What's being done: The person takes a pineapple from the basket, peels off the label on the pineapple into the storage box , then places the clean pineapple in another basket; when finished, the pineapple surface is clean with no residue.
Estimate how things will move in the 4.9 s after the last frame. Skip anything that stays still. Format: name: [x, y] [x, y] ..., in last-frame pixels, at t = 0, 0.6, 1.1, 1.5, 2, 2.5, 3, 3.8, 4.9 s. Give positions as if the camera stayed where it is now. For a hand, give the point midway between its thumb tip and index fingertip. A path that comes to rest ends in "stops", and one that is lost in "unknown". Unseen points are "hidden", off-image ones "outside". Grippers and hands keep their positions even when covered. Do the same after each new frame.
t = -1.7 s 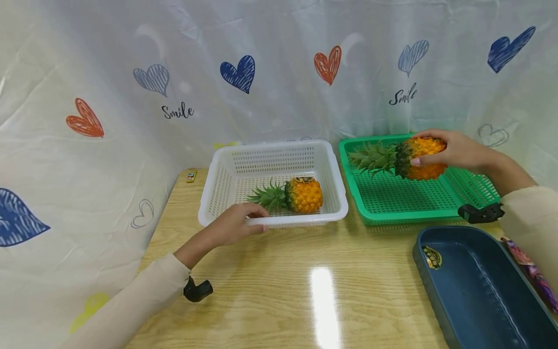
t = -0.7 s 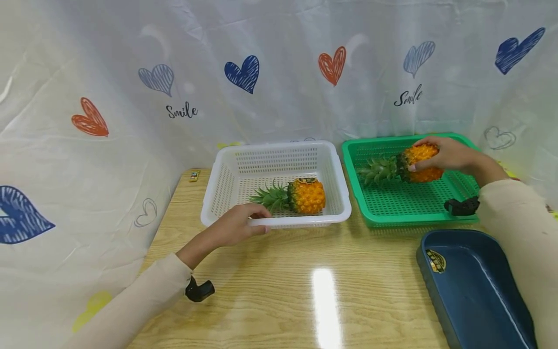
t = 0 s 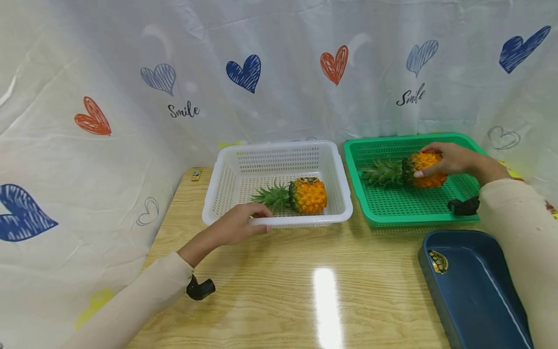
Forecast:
left hand: [271, 227] [271, 227] [271, 226] [271, 227] [271, 227] [271, 227] [271, 226] [233, 189] [223, 200]
right hand: [416, 162] [418, 165] [422, 165] [425, 163] [426, 146] [389, 140] [338, 150] [306, 166] [297, 178]

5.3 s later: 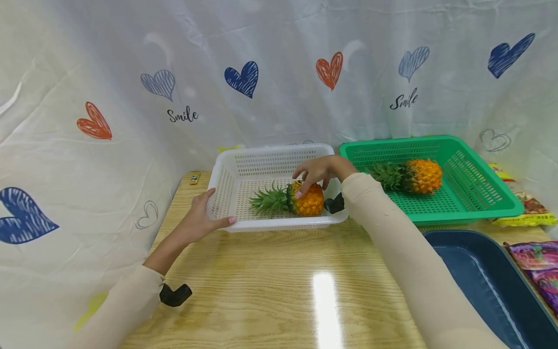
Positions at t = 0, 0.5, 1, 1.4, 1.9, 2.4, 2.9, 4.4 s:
small orange pineapple: [295, 199] [294, 199] [295, 199] [294, 199] [293, 195] [292, 188] [293, 184] [316, 183]
round black and yellow label: [303, 182] [303, 182] [303, 182] [303, 182] [299, 180] [299, 173] [303, 169] [332, 173]
right hand: [292, 186] [291, 193] [291, 193] [291, 193] [289, 191] [287, 184] [289, 180] [316, 182]

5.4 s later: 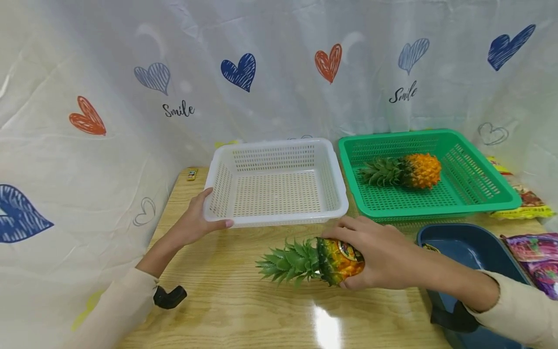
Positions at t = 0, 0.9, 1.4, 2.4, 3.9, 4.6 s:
left hand: [227, 204] [225, 204] [226, 205] [260, 223] [300, 260] [300, 259]
right hand: [328, 260] [324, 260] [323, 258] [324, 258] [324, 260] [337, 248]

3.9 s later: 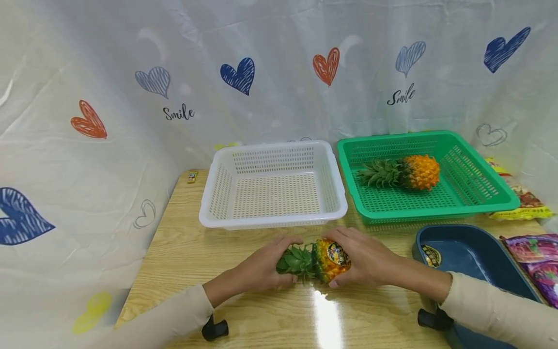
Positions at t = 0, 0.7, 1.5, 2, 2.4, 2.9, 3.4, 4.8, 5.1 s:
round black and yellow label: [337, 254] [339, 254] [340, 259] [340, 260] [339, 260] [340, 261] [340, 262] [343, 257] [348, 257]
right hand: [323, 261] [335, 248] [334, 257] [334, 257] [336, 259] [338, 259] [341, 259] [346, 256] [351, 256]

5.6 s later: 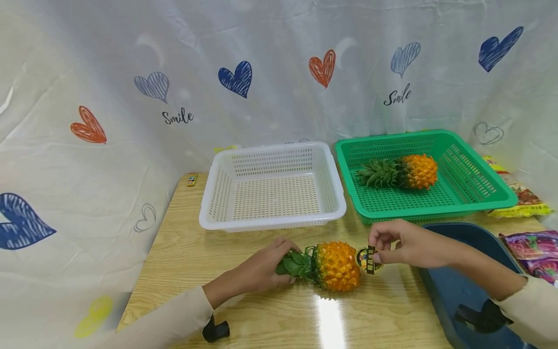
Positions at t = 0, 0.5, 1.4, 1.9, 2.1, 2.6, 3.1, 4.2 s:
round black and yellow label: [368, 259] [411, 257] [444, 274] [447, 286] [446, 287] stops
right hand: [373, 256] [417, 254] [450, 269] [455, 282] [449, 281] [450, 273] [424, 254] [334, 249]

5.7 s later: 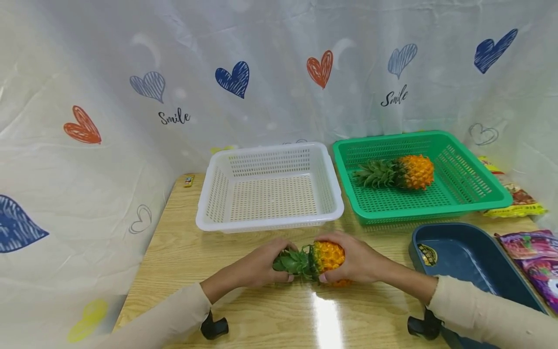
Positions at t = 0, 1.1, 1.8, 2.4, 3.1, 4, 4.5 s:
small orange pineapple: [317, 263] [326, 263] [363, 256] [389, 233] [401, 196] [423, 176] [423, 176]
left hand: [295, 266] [295, 262] [273, 238] [260, 223] [261, 228] stops
right hand: [315, 258] [326, 259] [364, 250] [390, 226] [403, 189] [421, 166] [420, 167]

